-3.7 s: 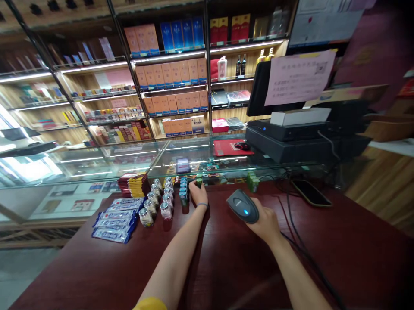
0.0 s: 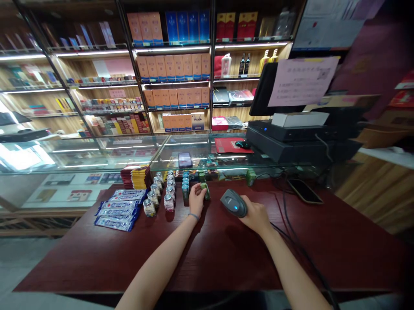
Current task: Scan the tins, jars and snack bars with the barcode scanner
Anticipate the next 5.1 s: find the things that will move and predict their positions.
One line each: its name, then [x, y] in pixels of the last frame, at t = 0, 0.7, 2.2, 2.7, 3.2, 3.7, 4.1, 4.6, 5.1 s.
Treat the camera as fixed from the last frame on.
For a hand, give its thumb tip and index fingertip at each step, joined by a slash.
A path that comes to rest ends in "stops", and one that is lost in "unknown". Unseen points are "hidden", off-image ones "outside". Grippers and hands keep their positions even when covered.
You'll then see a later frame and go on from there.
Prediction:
gray barcode scanner: [234, 204] [237, 202] [262, 188] [287, 188] [282, 188] [246, 195] [225, 215] [233, 205] [241, 202]
small green tin: [206, 190] [202, 179] stops
small green tin: hidden hidden hidden [252, 177] [248, 179] [207, 195] [201, 191] [203, 194] [202, 186]
left hand: [205, 189]/[201, 184] [202, 182]/[200, 176] [237, 184]/[237, 173] [253, 182]/[253, 172] [249, 180]/[244, 175] [206, 190]/[206, 185] [199, 187]/[200, 184] [205, 191]/[203, 185] [207, 188]/[200, 185]
right hand: [240, 209]/[238, 201] [242, 209]/[241, 200] [263, 196]/[269, 192] [283, 193]/[293, 193] [277, 195]/[289, 193] [246, 201]/[252, 192] [232, 220]/[228, 211] [237, 211]/[236, 202] [242, 207]/[244, 199]

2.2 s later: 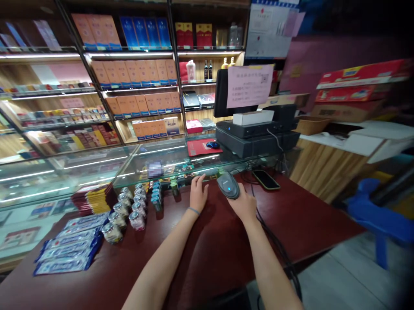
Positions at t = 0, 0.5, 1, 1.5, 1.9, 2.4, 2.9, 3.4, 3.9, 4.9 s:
gray barcode scanner: [228, 185] [248, 181] [245, 182] [215, 196] [197, 220] [204, 208] [210, 203] [211, 203] [219, 194] [247, 182]
small green tin: hidden [222, 176] [217, 179] [179, 203] [172, 200] [174, 203] [174, 194] [174, 189] stops
left hand: [206, 186]/[205, 175] [223, 180]/[222, 170] [217, 180]/[213, 175] [176, 198]/[177, 193] [169, 197]/[172, 193] [176, 199]/[174, 193] [179, 196]/[171, 194] [179, 191]/[171, 190] [183, 192]/[176, 184] [223, 177]/[222, 171]
right hand: [230, 193]/[235, 188] [245, 187]/[254, 185] [241, 189]/[251, 186] [215, 201]/[220, 191] [204, 224]/[199, 215] [208, 213]/[206, 204] [212, 208]/[213, 200] [213, 208]/[213, 199] [221, 200]/[223, 192] [245, 188]/[253, 183]

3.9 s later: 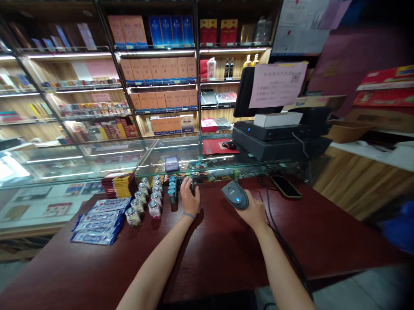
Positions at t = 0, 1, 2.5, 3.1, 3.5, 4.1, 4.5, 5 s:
gray barcode scanner: [235, 195] [267, 186] [212, 219] [219, 207] [220, 207] [220, 207] [237, 195] [259, 187]
small green tin: hidden [239, 174] [188, 198] [191, 199] [189, 191] stops
left hand: [199, 188]/[193, 180] [239, 179]/[239, 172] [185, 192]/[186, 189] [192, 197]/[188, 192] [191, 194]/[187, 188] [190, 192]/[186, 185] [204, 193]/[203, 185] [234, 179]/[235, 170]
right hand: [237, 201]/[240, 194] [264, 192]/[273, 189] [220, 224]/[215, 215] [223, 213]/[222, 204] [224, 212]/[223, 203] [225, 213]/[223, 203] [239, 201]/[241, 194] [259, 195]/[266, 189]

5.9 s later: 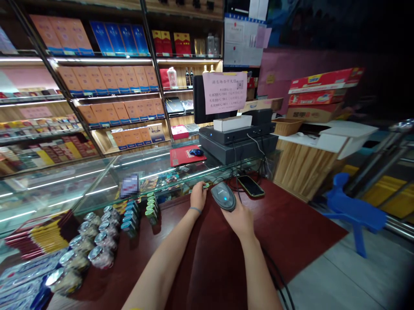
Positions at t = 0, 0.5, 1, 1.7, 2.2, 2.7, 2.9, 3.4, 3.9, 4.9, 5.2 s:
gray barcode scanner: [224, 196] [219, 197] [188, 224] [174, 253] [183, 233] [185, 231] [184, 231] [184, 232] [185, 231] stops
small green tin: [206, 186] [190, 201] [144, 236] [142, 234] [146, 228] [149, 224] [149, 223] stops
left hand: [205, 189]/[207, 185] [186, 197]/[184, 192] [138, 227]/[143, 216] [136, 226]/[143, 217] [147, 229]/[144, 219] [147, 228]/[147, 219] [148, 226]/[147, 217] [146, 223]/[147, 214] [149, 227]/[138, 214] [146, 244]/[148, 233] [153, 225]/[141, 209]
right hand: [223, 204]/[229, 198] [218, 206]/[224, 196] [190, 230]/[191, 216] [183, 256]/[177, 246] [188, 238]/[186, 227] [188, 238]/[187, 225] [188, 238]/[188, 226] [188, 238]/[186, 227] [190, 235]/[188, 226] stops

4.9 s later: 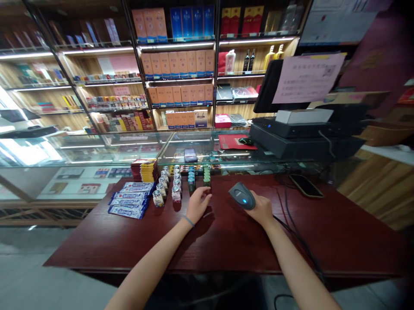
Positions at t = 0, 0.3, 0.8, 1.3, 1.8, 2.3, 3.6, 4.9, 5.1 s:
gray barcode scanner: [243, 196] [243, 197] [243, 196] [242, 196] [236, 203] [237, 204] [292, 187] [273, 187] [259, 190]
small green tin: [207, 183] [207, 183] [207, 183] [210, 184] [210, 187] [210, 188] [253, 168] hidden hidden
left hand: [210, 195]/[211, 189] [212, 186]/[205, 172] [207, 187]/[206, 181] [211, 186]/[207, 179] [207, 184]/[209, 179] [207, 184]/[208, 179] [253, 171]/[251, 167] [216, 181]/[212, 173] [212, 186]/[206, 173]
right hand: [244, 201]/[245, 195] [243, 200]/[245, 195] [246, 200]/[245, 196] [245, 200]/[244, 194] [240, 209]/[238, 202] [240, 208]/[238, 200] [289, 192]/[297, 188] [269, 192]/[275, 189] [257, 196]/[261, 189]

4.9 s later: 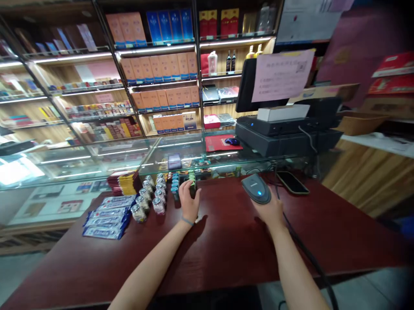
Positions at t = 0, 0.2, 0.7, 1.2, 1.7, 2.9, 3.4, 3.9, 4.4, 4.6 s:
gray barcode scanner: [256, 189] [243, 194] [232, 200] [227, 204] [218, 214] [256, 189] [266, 186] [268, 187] [267, 186] [263, 186]
small green tin: [192, 185] [192, 185] [192, 190] [199, 194] [195, 192] [220, 186] [239, 176] [238, 172] stops
left hand: [199, 189]/[193, 181] [197, 194]/[189, 181] [193, 194]/[193, 187] [195, 190]/[194, 184] [191, 189]/[192, 181] [221, 187]/[217, 183] [243, 178]/[240, 173] [242, 174]/[238, 170] [243, 174]/[234, 166] [237, 176]/[231, 168]
right hand: [252, 195]/[259, 190] [241, 201]/[245, 192] [235, 205]/[235, 196] [232, 209]/[231, 196] [225, 218]/[220, 207] [256, 195]/[262, 190] [266, 193]/[273, 186] [267, 193]/[274, 188] [266, 193]/[273, 188] [263, 192]/[269, 187]

